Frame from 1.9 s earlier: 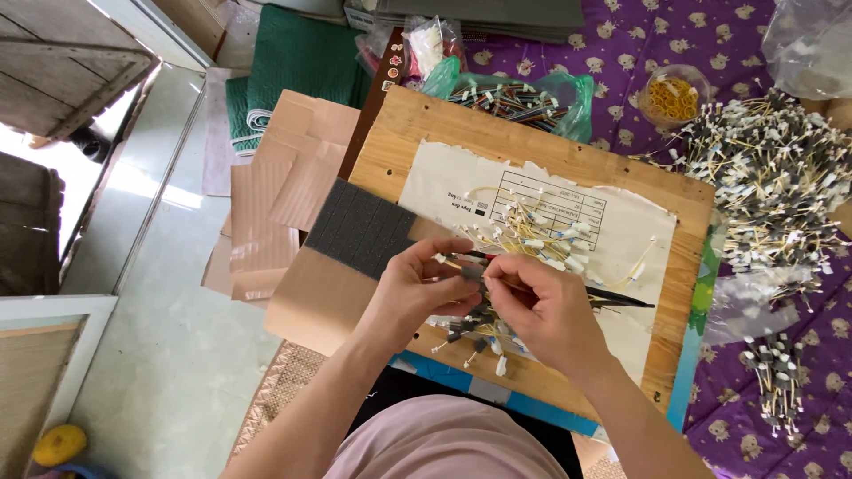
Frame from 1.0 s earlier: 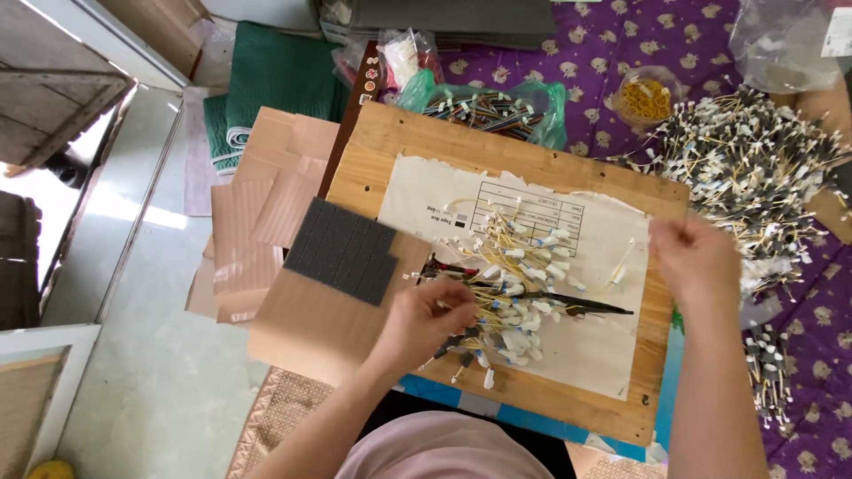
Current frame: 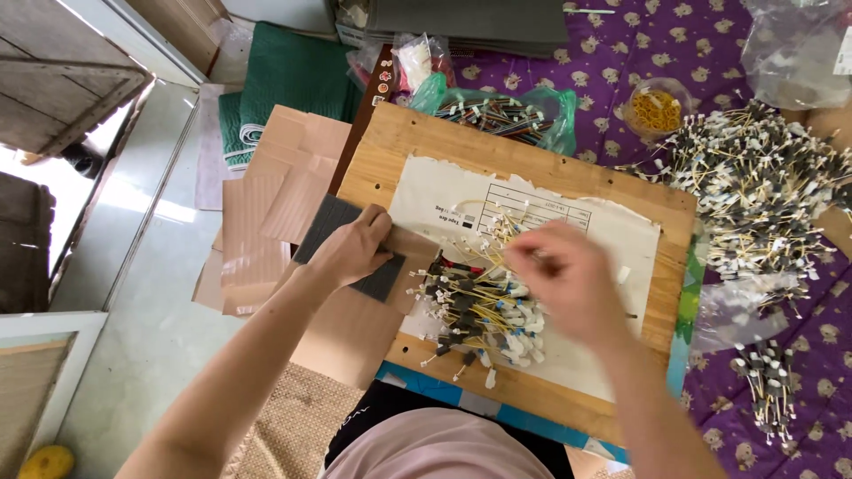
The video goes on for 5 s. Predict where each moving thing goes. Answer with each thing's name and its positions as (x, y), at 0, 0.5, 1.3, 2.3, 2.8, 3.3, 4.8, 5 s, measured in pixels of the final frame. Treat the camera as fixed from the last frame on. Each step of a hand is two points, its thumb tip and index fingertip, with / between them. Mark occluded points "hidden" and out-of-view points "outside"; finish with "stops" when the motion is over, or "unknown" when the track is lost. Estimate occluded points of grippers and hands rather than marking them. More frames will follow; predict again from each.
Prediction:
yellow wire with white connectors: (532, 255) (484, 256) (476, 269) (474, 300) (476, 310) (483, 309) hidden hidden
small black foam pad: (383, 251) (414, 260) (456, 275) (460, 293) (464, 297) (466, 304) hidden hidden
small black foam pad: hidden hidden hidden hidden hidden hidden (381, 232) (430, 268)
left hand: (391, 257)/(385, 233) (411, 269)/(396, 265) (453, 281)/(446, 289) (468, 314)/(466, 279) (455, 295)/(463, 253) (474, 312)/(474, 296) (386, 250)/(377, 228) (430, 273)/(421, 274)
right hand: (509, 257)/(507, 250) (476, 262)/(472, 261) (474, 275)/(468, 265) (477, 296)/(475, 299) (476, 308)/(475, 311) (584, 271)/(563, 267) (474, 281)/(477, 265) (479, 286)/(472, 273)

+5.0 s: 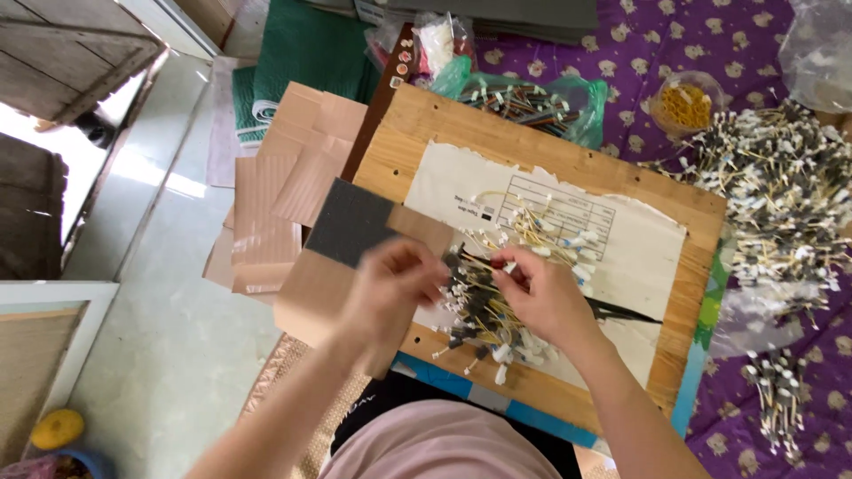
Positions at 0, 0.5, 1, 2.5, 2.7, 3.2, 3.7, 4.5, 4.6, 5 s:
yellow wire with white connectors: (498, 265) (492, 267) (493, 268) (493, 298) (496, 298) (491, 294) (494, 299) hidden hidden hidden
yellow wire with white connectors: hidden hidden hidden hidden hidden hidden hidden (551, 190) (557, 200) (571, 200)
small black foam pad: (450, 262) (475, 271) (479, 268) (475, 297) (479, 297) (473, 290) hidden hidden hidden hidden
left hand: (450, 268)/(441, 268) (473, 274)/(464, 282) (481, 269)/(460, 267) (470, 295)/(472, 257) (472, 290)/(474, 245) (480, 299)/(483, 283) (473, 284)/(470, 273) (381, 232)/(384, 211) (379, 236)/(381, 213) (385, 238)/(372, 218)
right hand: (498, 282)/(491, 269) (498, 280)/(486, 267) (493, 270)/(487, 269) (485, 313)/(488, 315) (494, 305)/(489, 311) (517, 293)/(509, 286) (515, 226)/(525, 220) (548, 179)/(553, 171) (560, 191)/(560, 190) (583, 161)/(580, 170)

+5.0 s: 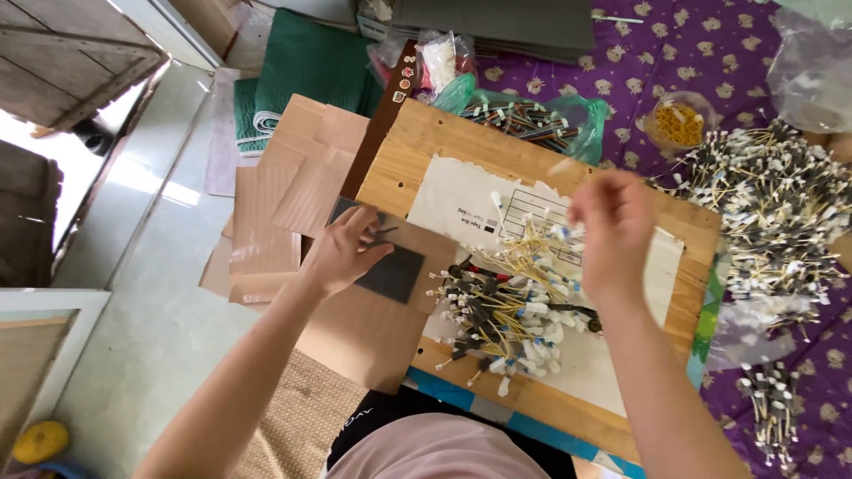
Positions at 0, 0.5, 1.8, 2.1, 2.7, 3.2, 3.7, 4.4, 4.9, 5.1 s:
yellow wire with white connectors: (578, 216) (499, 262) (495, 279) (495, 279) (503, 301) (503, 304) (492, 310) hidden hidden hidden
yellow wire with white connectors: hidden hidden hidden hidden hidden hidden hidden (559, 200) (597, 220) (619, 251)
small black foam pad: (383, 232) (416, 255) (480, 284) (486, 284) (487, 304) (485, 298) (475, 305) hidden hidden hidden
left hand: (391, 249)/(379, 229) (418, 267)/(403, 259) (476, 288)/(469, 291) (487, 276)/(473, 280) (483, 317)/(494, 287) (456, 284)/(470, 247) (485, 321)/(483, 290) (395, 248)/(398, 238) (371, 241)/(375, 221) (374, 245)/(361, 226)
right hand: (590, 178)/(586, 187) (488, 269)/(491, 264) (497, 290)/(490, 275) (498, 284)/(494, 282) (501, 301)/(499, 301) (498, 305)/(500, 311) (513, 311)/(504, 313) (541, 201)/(528, 218) (582, 224)/(572, 228) (610, 247)/(586, 247)

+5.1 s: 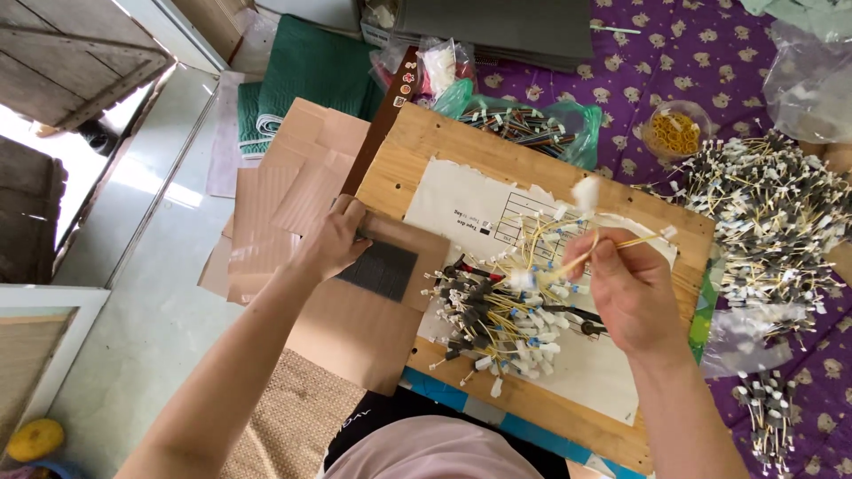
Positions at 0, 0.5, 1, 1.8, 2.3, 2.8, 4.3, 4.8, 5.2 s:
yellow wire with white connectors: (610, 249) (539, 264) (615, 267) (500, 262) (497, 279) (499, 279) (525, 282) (507, 283) (504, 291)
small black foam pad: (362, 234) (422, 221) (458, 236) (424, 228) (453, 279) (477, 283) (519, 262) (485, 272) (485, 296)
left hand: (372, 245)/(360, 226) (429, 261)/(412, 231) (462, 281)/(447, 240) (424, 244)/(409, 240) (446, 287)/(433, 268) (469, 288)/(464, 288) (481, 286)/(484, 277) (483, 284)/(481, 273) (479, 291)/(488, 278)
right hand: (601, 245)/(578, 245) (534, 270)/(529, 265) (597, 262)/(579, 266) (478, 260)/(480, 258) (488, 289)/(488, 276) (491, 289)/(493, 275) (532, 264)/(516, 280) (510, 282)/(510, 288) (501, 293)/(507, 289)

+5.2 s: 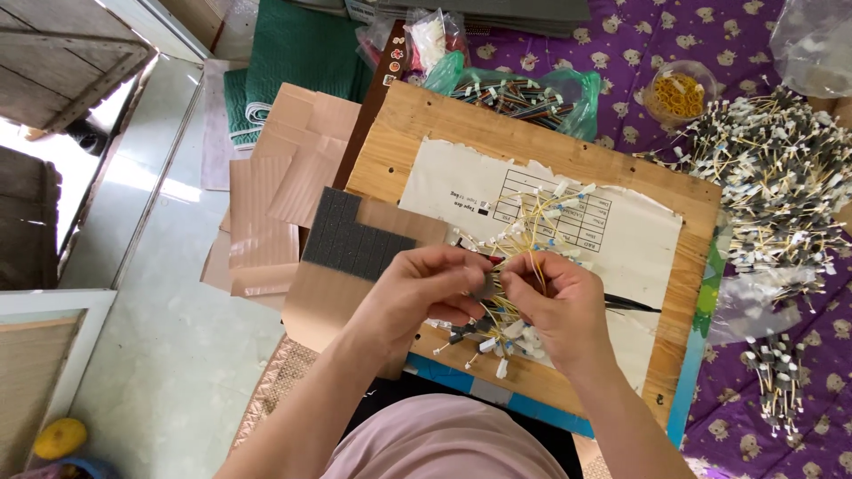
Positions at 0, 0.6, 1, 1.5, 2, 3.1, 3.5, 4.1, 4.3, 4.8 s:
yellow wire with white connectors: (503, 277) (503, 281) (495, 286) (486, 300) hidden hidden hidden hidden hidden hidden
yellow wire with white connectors: hidden hidden hidden (506, 249) (486, 251) (492, 264) (491, 263) (493, 269) (495, 277) (502, 284)
small black foam pad: (485, 283) (480, 277) (475, 282) (470, 293) hidden hidden hidden hidden hidden hidden
small black foam pad: hidden hidden hidden hidden (354, 208) (473, 266) (478, 263) (477, 273) (476, 273) (484, 278)
left hand: (478, 279)/(486, 264) (464, 263)/(475, 224) (486, 297)/(485, 246) (473, 288)/(477, 274) (351, 219)/(362, 197) (463, 275)/(461, 277) (475, 258)/(468, 274) (464, 257)/(488, 264) (487, 291)/(480, 255) (465, 282)/(472, 243)
right hand: (501, 279)/(507, 274) (501, 284)/(505, 283) (508, 271)/(503, 297) (492, 249)/(486, 250) (477, 265)/(478, 262) (492, 274)/(479, 258) (495, 278)/(480, 258) (497, 285)/(491, 275) (497, 283)/(493, 285) (497, 288)/(495, 295)

